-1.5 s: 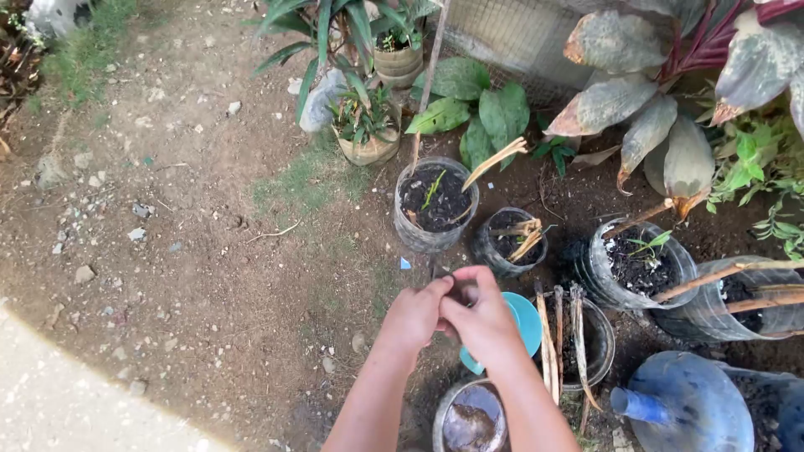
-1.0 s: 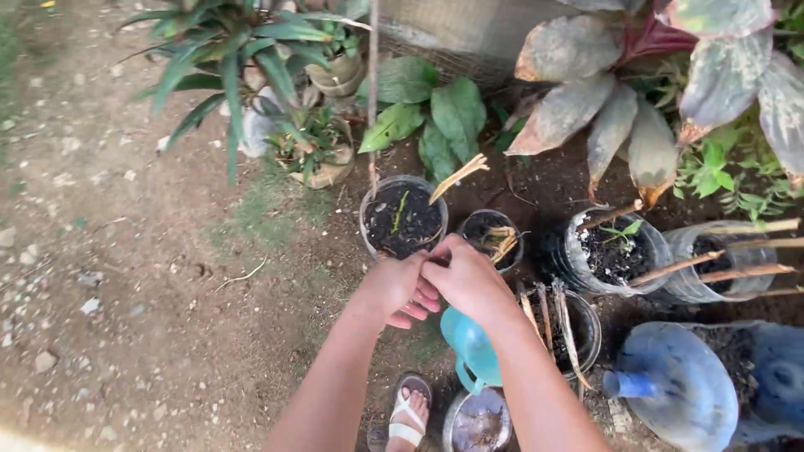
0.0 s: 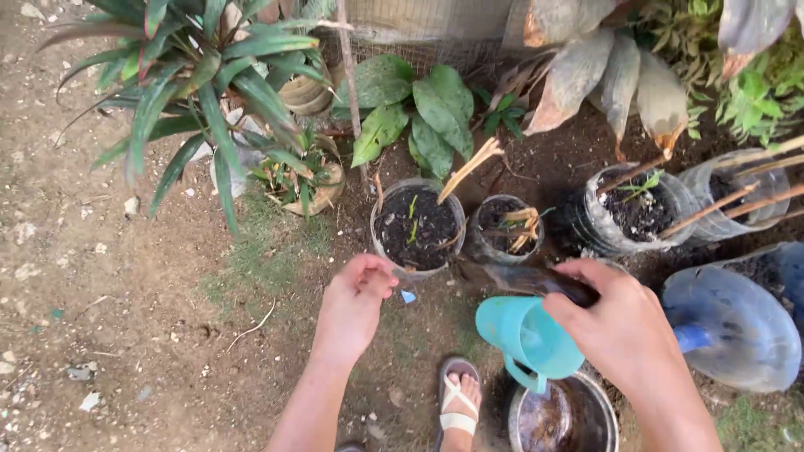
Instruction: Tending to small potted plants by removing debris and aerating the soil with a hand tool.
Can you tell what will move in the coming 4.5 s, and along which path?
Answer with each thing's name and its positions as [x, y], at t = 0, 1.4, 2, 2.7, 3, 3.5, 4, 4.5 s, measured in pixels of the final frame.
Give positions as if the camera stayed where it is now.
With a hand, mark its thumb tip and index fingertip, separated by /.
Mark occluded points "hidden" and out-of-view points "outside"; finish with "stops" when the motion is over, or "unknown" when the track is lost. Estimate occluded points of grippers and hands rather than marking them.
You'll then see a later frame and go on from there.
dark-handled metal knife tool: [528, 279] [456, 195] [449, 196] [458, 207] [464, 211] [464, 214] [480, 207] [486, 206]
left hand: [380, 280]/[393, 275] [363, 216]/[351, 198] [380, 227]/[365, 197] [384, 233]/[371, 205] stops
right hand: [557, 304]/[566, 276] [455, 208]/[462, 180] [450, 208]/[458, 186] [458, 218]/[461, 203] [469, 222]/[474, 201] [469, 222]/[475, 205] [486, 218]/[491, 197] [493, 216]/[497, 194]

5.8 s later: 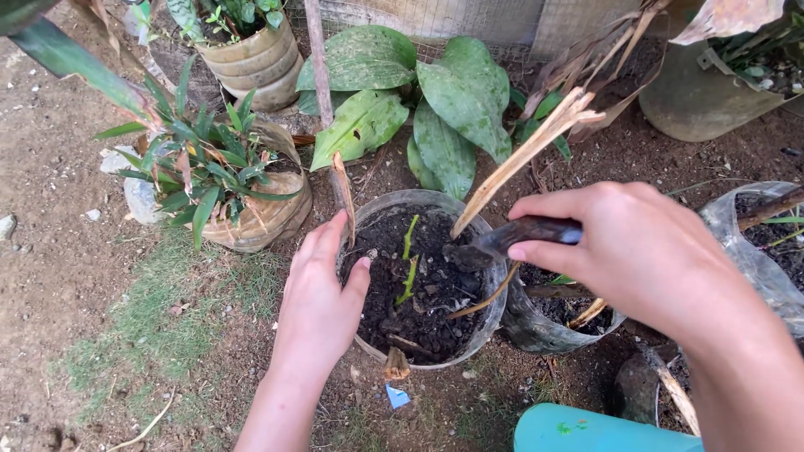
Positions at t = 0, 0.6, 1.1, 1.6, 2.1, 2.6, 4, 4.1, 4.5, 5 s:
dark-handled metal knife tool: [509, 239] [574, 207] [701, 311] outside [618, 353] hidden [567, 378] [565, 378] [567, 369] hidden
right hand: [525, 256]/[530, 216] [618, 231]/[613, 177] unknown

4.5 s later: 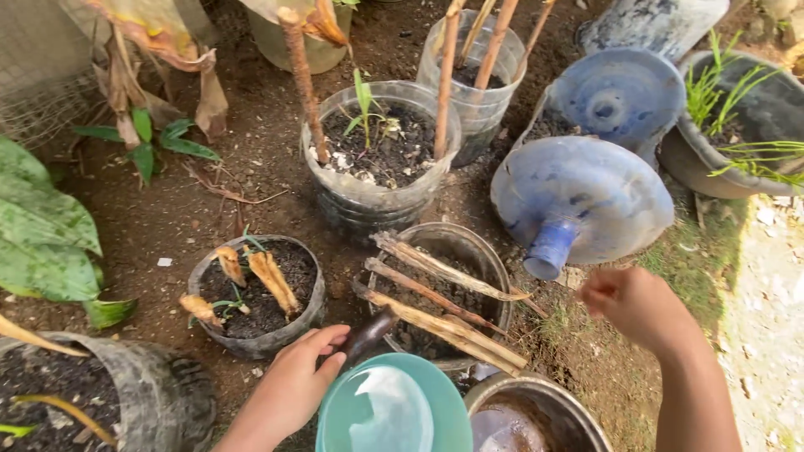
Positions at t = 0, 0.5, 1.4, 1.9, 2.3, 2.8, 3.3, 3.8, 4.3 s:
dark-handled metal knife tool: [367, 335] hidden hidden [345, 383] stops
flat wooden stick with a grey tip: [531, 305] [538, 287] [470, 232] [415, 187] [52, 314] [5, 404] [11, 394] outside outside
left hand: [336, 359]/[345, 335] [449, 288]/[458, 263] [409, 298]/[410, 266] outside outside outside outside outside outside
right hand: [577, 297]/[578, 305] [522, 297]/[526, 292] unknown

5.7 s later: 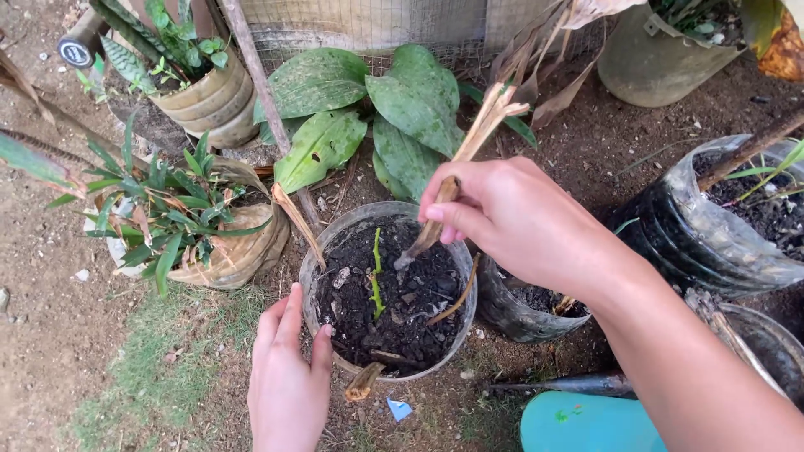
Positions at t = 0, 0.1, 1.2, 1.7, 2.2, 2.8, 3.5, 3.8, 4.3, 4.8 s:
flat wooden stick with a grey tip: [430, 226] [432, 216] [427, 221] [411, 213] [412, 217] [410, 230] [414, 236] [417, 230] [432, 213] [425, 246]
left hand: [322, 331]/[291, 291] [322, 333]/[290, 291] [322, 332]/[290, 289] [322, 331]/[296, 289] [323, 327]/[299, 285] [321, 323]/[298, 281] [326, 325]/[306, 284] stops
right hand: [428, 211]/[423, 217] [442, 204]/[431, 210] [439, 204]/[426, 207] [427, 205]/[413, 202] [430, 203]/[417, 207] [426, 217]/[416, 216] [426, 223]/[415, 220] [421, 223]/[410, 216] [440, 194]/[433, 199] [437, 231]/[426, 231]

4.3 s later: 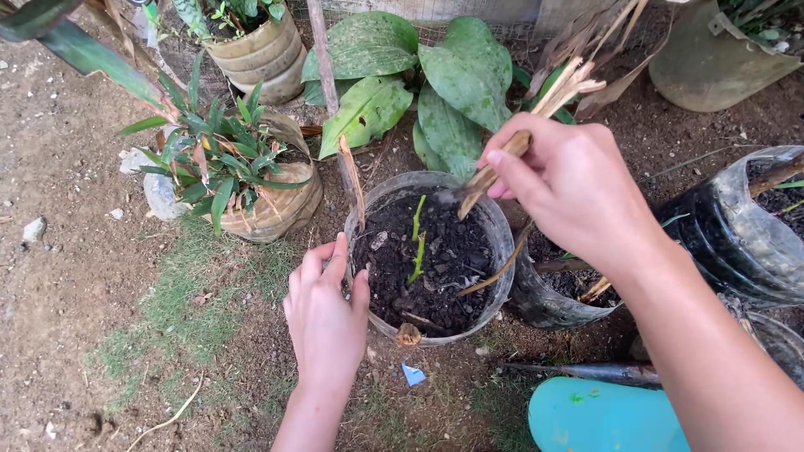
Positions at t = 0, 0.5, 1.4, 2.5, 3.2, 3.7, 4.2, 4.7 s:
flat wooden stick with a grey tip: [487, 173] [474, 207] [490, 198] [562, 161] [537, 175] [520, 196] [528, 187] [513, 200]
right hand: [499, 154]/[489, 160] [489, 193]/[476, 193] [506, 174]/[494, 180] [583, 130]/[576, 135] [551, 152]/[548, 155] [536, 169]/[530, 179] [553, 155]/[550, 158] [529, 175]/[520, 178]

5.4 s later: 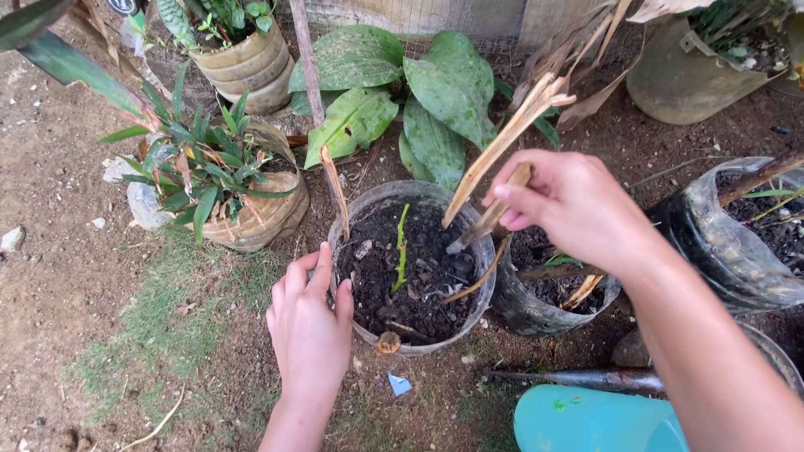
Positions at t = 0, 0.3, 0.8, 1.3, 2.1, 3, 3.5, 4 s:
flat wooden stick with a grey tip: [491, 212] [489, 213] [481, 217] [490, 208] [482, 222] [452, 235] [454, 230] [438, 260]
right hand: [503, 193]/[496, 195] [504, 193]/[495, 198] [496, 196]/[488, 202] [508, 191]/[502, 194] [503, 197]/[494, 203] [460, 227]/[447, 227] [456, 210]/[454, 212] [454, 266]/[439, 257]

